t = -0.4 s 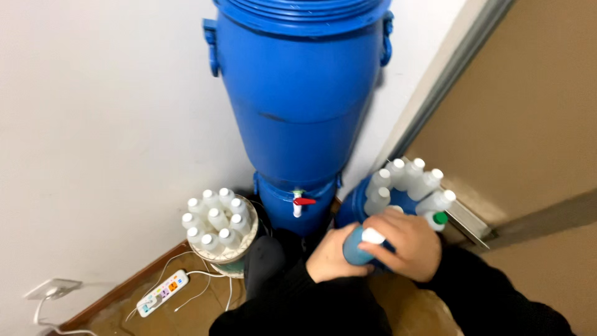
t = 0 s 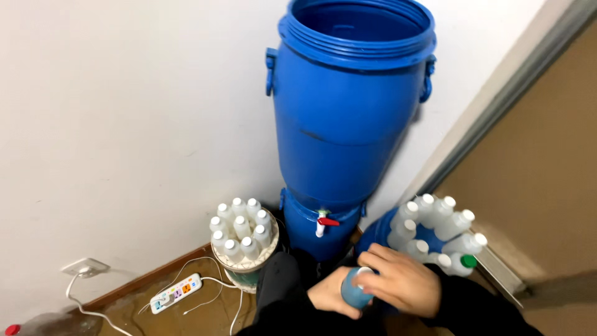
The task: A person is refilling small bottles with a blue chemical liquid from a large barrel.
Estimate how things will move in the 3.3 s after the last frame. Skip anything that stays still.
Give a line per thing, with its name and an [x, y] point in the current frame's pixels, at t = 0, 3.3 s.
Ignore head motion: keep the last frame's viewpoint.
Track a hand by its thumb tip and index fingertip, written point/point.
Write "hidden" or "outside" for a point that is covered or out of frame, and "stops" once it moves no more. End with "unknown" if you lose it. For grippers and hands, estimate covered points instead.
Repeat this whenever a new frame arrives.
small translucent plastic bottle: [356, 287] outside
left hand: [363, 312]/[369, 293] outside

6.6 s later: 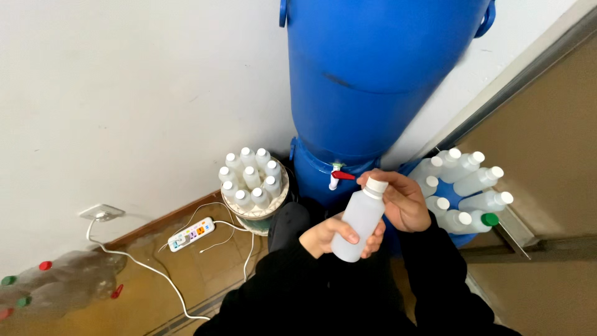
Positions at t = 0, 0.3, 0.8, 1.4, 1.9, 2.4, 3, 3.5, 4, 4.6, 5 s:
small translucent plastic bottle: [358, 224] [363, 224] [380, 240] [407, 257] [511, 189] [463, 192] [456, 197] stops
white bottle cap: [376, 185] [384, 185] [400, 212] [430, 260] [540, 201] hidden hidden [470, 188] stops
left hand: [358, 245]/[379, 233] [363, 247]/[385, 234] [384, 265]/[398, 250] [402, 279]/[409, 253] [358, 253]/[360, 216] [307, 278]/[309, 255] [307, 279]/[310, 257] [289, 250]/[298, 243] [260, 218]/[258, 238] [259, 204]/[250, 187] [258, 209]/[253, 193]
right hand: [386, 187]/[373, 177] [386, 192]/[383, 180] [418, 214]/[404, 188] [429, 266]/[424, 246] [533, 206]/[536, 189] [470, 189]/[472, 179] [461, 194]/[466, 183] [438, 195]/[440, 200] [372, 255]/[390, 270] [352, 278]/[362, 286] [351, 282]/[359, 286]

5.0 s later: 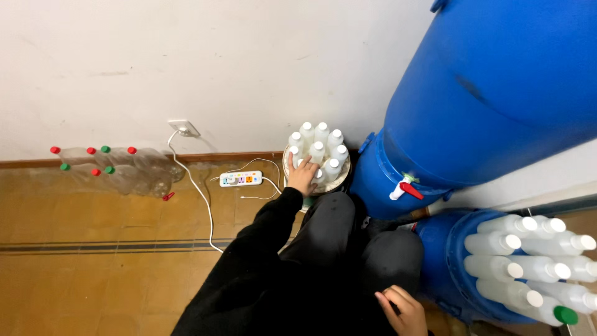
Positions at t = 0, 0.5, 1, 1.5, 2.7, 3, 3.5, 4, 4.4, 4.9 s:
small translucent plastic bottle: [318, 175] [361, 228] [374, 265] [348, 278] [341, 287] [341, 284] [366, 199] [384, 203] stops
white bottle cap: [318, 173] [373, 227] [388, 265] [376, 279] [379, 289] [375, 287] hidden hidden hidden hidden
left hand: [314, 185]/[316, 168] [363, 241]/[370, 216] [382, 283]/[386, 261] [362, 299]/[368, 290] [353, 299]/[364, 307] [354, 288]/[364, 306] [381, 216]/[377, 190] [392, 218]/[384, 197] [394, 217]/[386, 195] [395, 216]/[390, 193]
right hand: [377, 295]/[382, 303] [390, 263]/[395, 255] [379, 263]/[387, 263] [378, 280]/[369, 274] [365, 279]/[374, 284] [373, 291]/[365, 281] [414, 216]/[418, 214] [402, 193]/[419, 194] [400, 193]/[418, 197] [396, 192]/[407, 207]

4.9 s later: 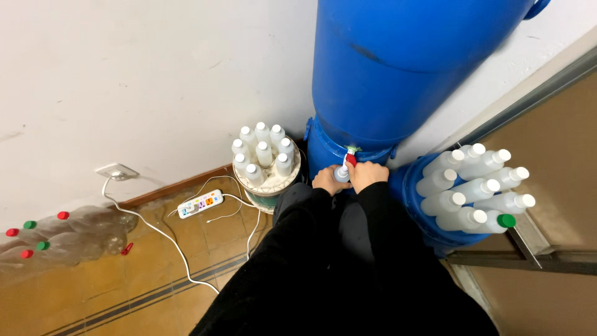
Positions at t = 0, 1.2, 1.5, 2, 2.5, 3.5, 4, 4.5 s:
right hand: [346, 165]/[361, 175] [358, 227]/[366, 233] stops

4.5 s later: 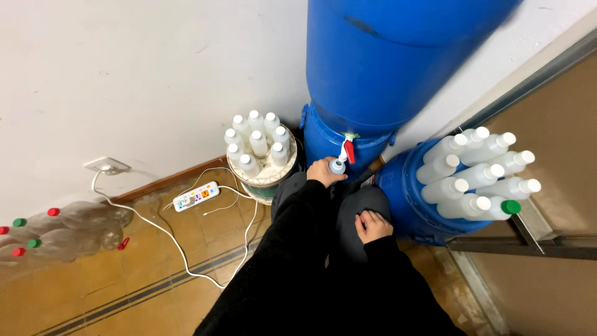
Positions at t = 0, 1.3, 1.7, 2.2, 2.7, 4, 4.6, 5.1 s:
small translucent plastic bottle: [337, 167] [337, 167] [338, 167] [337, 168] [337, 169] [316, 160] [306, 190] [282, 220]
white bottle cap: hidden hidden hidden hidden hidden hidden [310, 185] [284, 214]
left hand: [348, 178]/[337, 161] [348, 179]/[338, 161] [348, 178]/[339, 161] [348, 178]/[338, 161] [347, 179]/[338, 162] [330, 169]/[317, 152] [320, 201]/[309, 179] [296, 233]/[285, 214]
right hand: [356, 217]/[364, 225] [357, 218]/[365, 226] [357, 218]/[365, 225] [354, 205]/[360, 202] [347, 164]/[354, 145] [356, 162]/[349, 142] [305, 192]/[300, 181] [274, 222]/[284, 212]

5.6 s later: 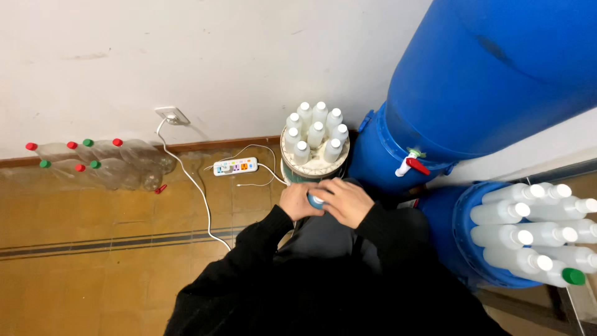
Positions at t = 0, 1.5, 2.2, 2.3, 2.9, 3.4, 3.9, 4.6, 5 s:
small translucent plastic bottle: [315, 200] [321, 153] stops
white bottle cap: [318, 197] hidden [319, 148] stops
small translucent plastic bottle: [333, 151] [333, 151] [350, 162] [366, 189] [390, 226] [385, 250] [372, 246] [379, 179] [385, 178]
white bottle cap: [336, 143] [336, 143] [356, 164] [372, 188] [406, 221] [410, 225] [415, 231] hidden hidden
left hand: [326, 213]/[322, 190] [328, 165]/[320, 142] [358, 174]/[355, 154] [373, 200]/[373, 176] [403, 246]/[403, 215] [406, 262]/[413, 242] [372, 244]/[394, 252] [386, 192]/[383, 170] [394, 191]/[388, 169]
right hand: [320, 203]/[319, 194] [385, 236]/[376, 224] [374, 226]/[374, 217] [380, 215]/[387, 203] [393, 217]/[406, 216] [395, 213]/[410, 220] [415, 233]/[405, 230] [414, 179]/[421, 175] [404, 172]/[417, 170]

